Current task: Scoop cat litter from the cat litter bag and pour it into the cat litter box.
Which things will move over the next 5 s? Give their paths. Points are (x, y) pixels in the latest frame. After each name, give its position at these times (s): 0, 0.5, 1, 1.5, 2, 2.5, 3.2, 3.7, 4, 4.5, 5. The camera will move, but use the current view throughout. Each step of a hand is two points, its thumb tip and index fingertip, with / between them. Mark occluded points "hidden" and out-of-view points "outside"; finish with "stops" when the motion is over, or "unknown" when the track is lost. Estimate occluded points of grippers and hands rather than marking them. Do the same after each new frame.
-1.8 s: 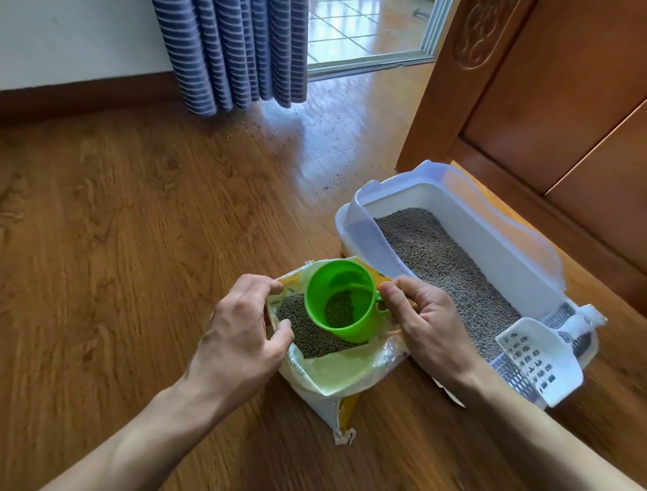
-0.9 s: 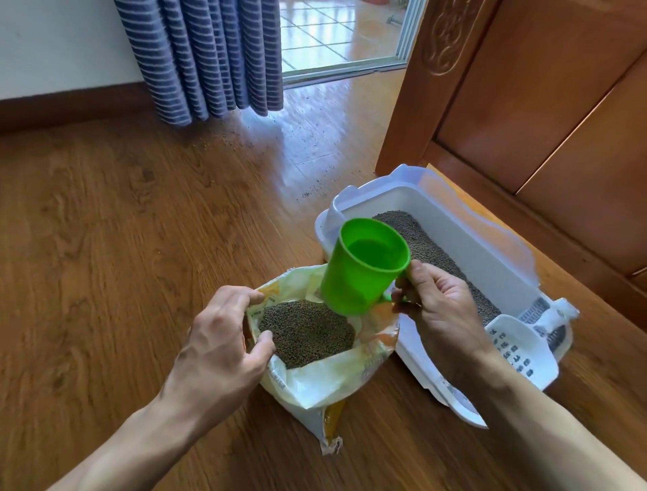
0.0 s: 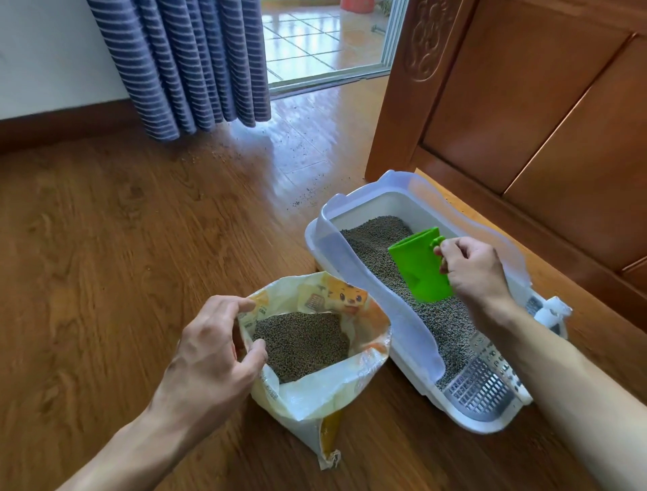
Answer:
green plastic cup: (422, 265) (429, 269) (455, 246) (403, 241) (433, 243) (379, 241) (318, 313) (313, 323) (338, 294) (422, 239) (440, 277)
white and yellow cat litter bag: (313, 359) (314, 359) (314, 359) (315, 360) (313, 361) (313, 360) (310, 376) (307, 374) (310, 372) (314, 362) (313, 362)
right hand: (443, 240)/(434, 255) (436, 249)/(432, 262) (440, 256)/(444, 265) (425, 224)/(421, 235) (429, 250)/(431, 257) (411, 221)/(412, 243) (264, 335)/(275, 341) (352, 302)/(356, 330) (386, 285)/(389, 316) (444, 231)/(447, 254) (423, 253)/(445, 262)

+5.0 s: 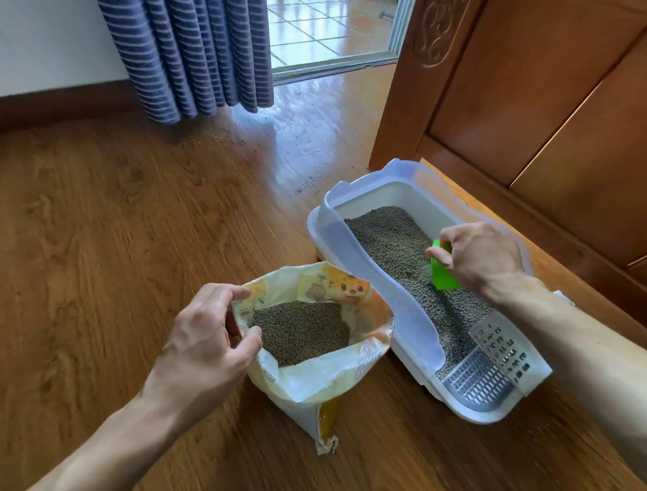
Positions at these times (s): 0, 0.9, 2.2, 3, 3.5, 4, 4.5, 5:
green plastic cup: (443, 267) (434, 251) (288, 329) (292, 335) (283, 324) (237, 304) (243, 315) outside
white and yellow cat litter bag: (313, 348) (315, 345) (308, 357) (298, 362) (284, 354) (238, 328) (237, 347) outside
left hand: (260, 327)/(251, 291) (262, 323)/(253, 288) (263, 337)/(257, 299) (235, 327)/(217, 338) (212, 288)/(220, 319) (174, 256)/(180, 303) (157, 287)/(167, 334) outside
right hand: (427, 243)/(449, 253) (437, 223)/(451, 243) (284, 352)/(319, 357) (354, 329)/(374, 324) (347, 283)/(352, 319) (314, 273)/(336, 309) (298, 268)/(323, 306) (2, 321)/(9, 401)

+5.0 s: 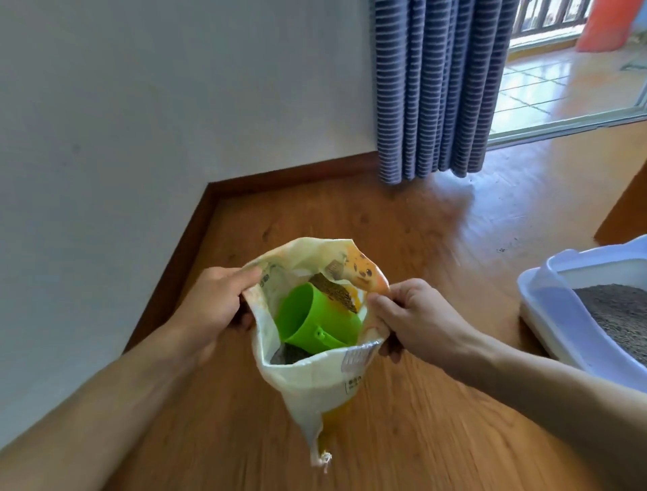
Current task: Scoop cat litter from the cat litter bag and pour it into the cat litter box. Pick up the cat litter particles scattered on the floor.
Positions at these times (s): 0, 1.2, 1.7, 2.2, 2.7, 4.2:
green plastic cup: (316, 321) (140, 347) hidden hidden hidden hidden
white and yellow cat litter bag: (317, 344) (125, 362) (123, 361) (162, 379) hidden hidden
left hand: (259, 268)/(261, 304) (97, 345)/(90, 355) (176, 319)/(166, 310) (330, 235)/(316, 217) (448, 232)/(430, 224) unknown
right hand: (372, 294)/(376, 334) (190, 339)/(186, 358) (238, 294)/(247, 281) (363, 266)/(372, 253) (480, 249)/(492, 238) unknown

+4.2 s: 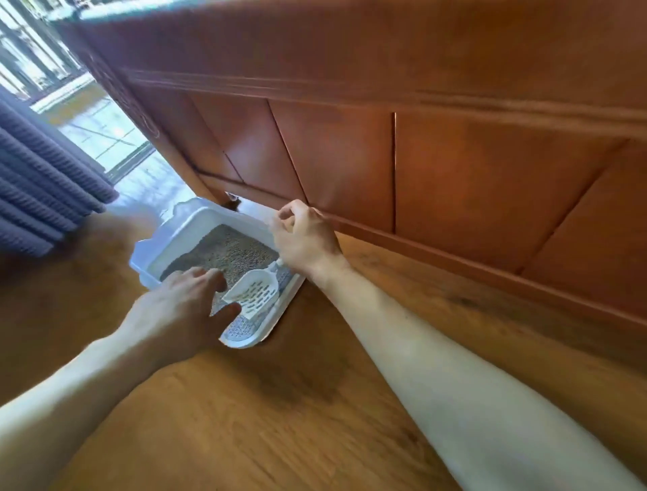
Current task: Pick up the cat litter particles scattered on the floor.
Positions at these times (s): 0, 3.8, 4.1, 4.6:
left hand: (245, 298)/(230, 283) (291, 299)/(295, 298) (306, 334)/(311, 329) (318, 330)/(322, 323)
right hand: (273, 217)/(280, 219) (378, 275)/(334, 283) (380, 265)/(332, 273) (388, 262)/(342, 271)

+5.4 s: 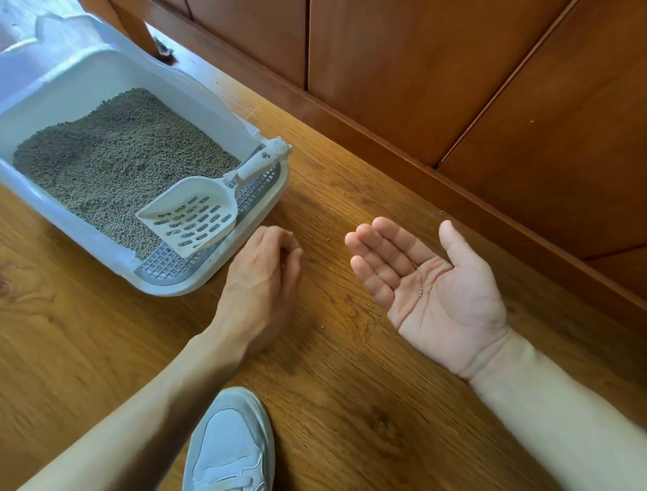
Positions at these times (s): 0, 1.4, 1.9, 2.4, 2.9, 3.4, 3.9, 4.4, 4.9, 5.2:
small bunch of gray litter particles: (420, 294) (427, 280) (421, 255) (424, 217) (398, 267) (429, 304) (408, 307) (405, 312) (393, 312) (386, 312)
left hand: (297, 249)/(296, 253) (355, 210)/(352, 186) (290, 237)/(300, 228) (306, 253)/(306, 250) (301, 280)/(301, 263) (305, 273)/(305, 260) (305, 264)/(301, 269) (331, 256)/(328, 260) (393, 279)/(389, 280) (328, 258)/(331, 258)
right hand: (445, 221)/(371, 227) (445, 215)/(376, 212) (434, 186)/(357, 186) (415, 150)/(347, 177) (396, 202)/(331, 211) (443, 248)/(381, 236) (421, 254)/(370, 249) (417, 266)/(373, 257) (403, 269)/(369, 263) (392, 265)/(337, 254)

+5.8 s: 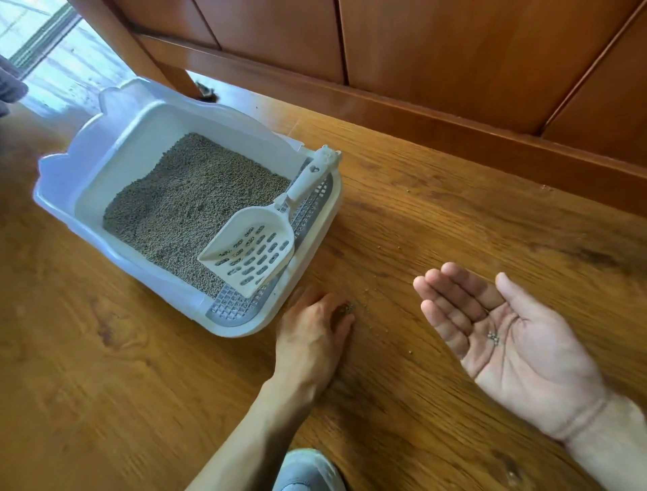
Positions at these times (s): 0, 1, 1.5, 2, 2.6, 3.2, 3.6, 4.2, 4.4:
small bunch of gray litter particles: (493, 337) (486, 346) (497, 342) (508, 337) (510, 340) (508, 338) (512, 343) stops
left hand: (353, 314)/(348, 298) (437, 295)/(432, 300) (498, 337)/(511, 333) (413, 356)/(415, 348) (422, 311)/(416, 317) (391, 233)/(389, 238) (379, 245)/(377, 244) (389, 237)/(384, 246) (396, 241)/(390, 248)
right hand: (479, 278)/(411, 276) (485, 284)/(438, 283) (486, 295)/(420, 292) (493, 285)/(428, 277) (493, 289)/(429, 281) (494, 284)/(429, 277) (498, 288)/(433, 279) stops

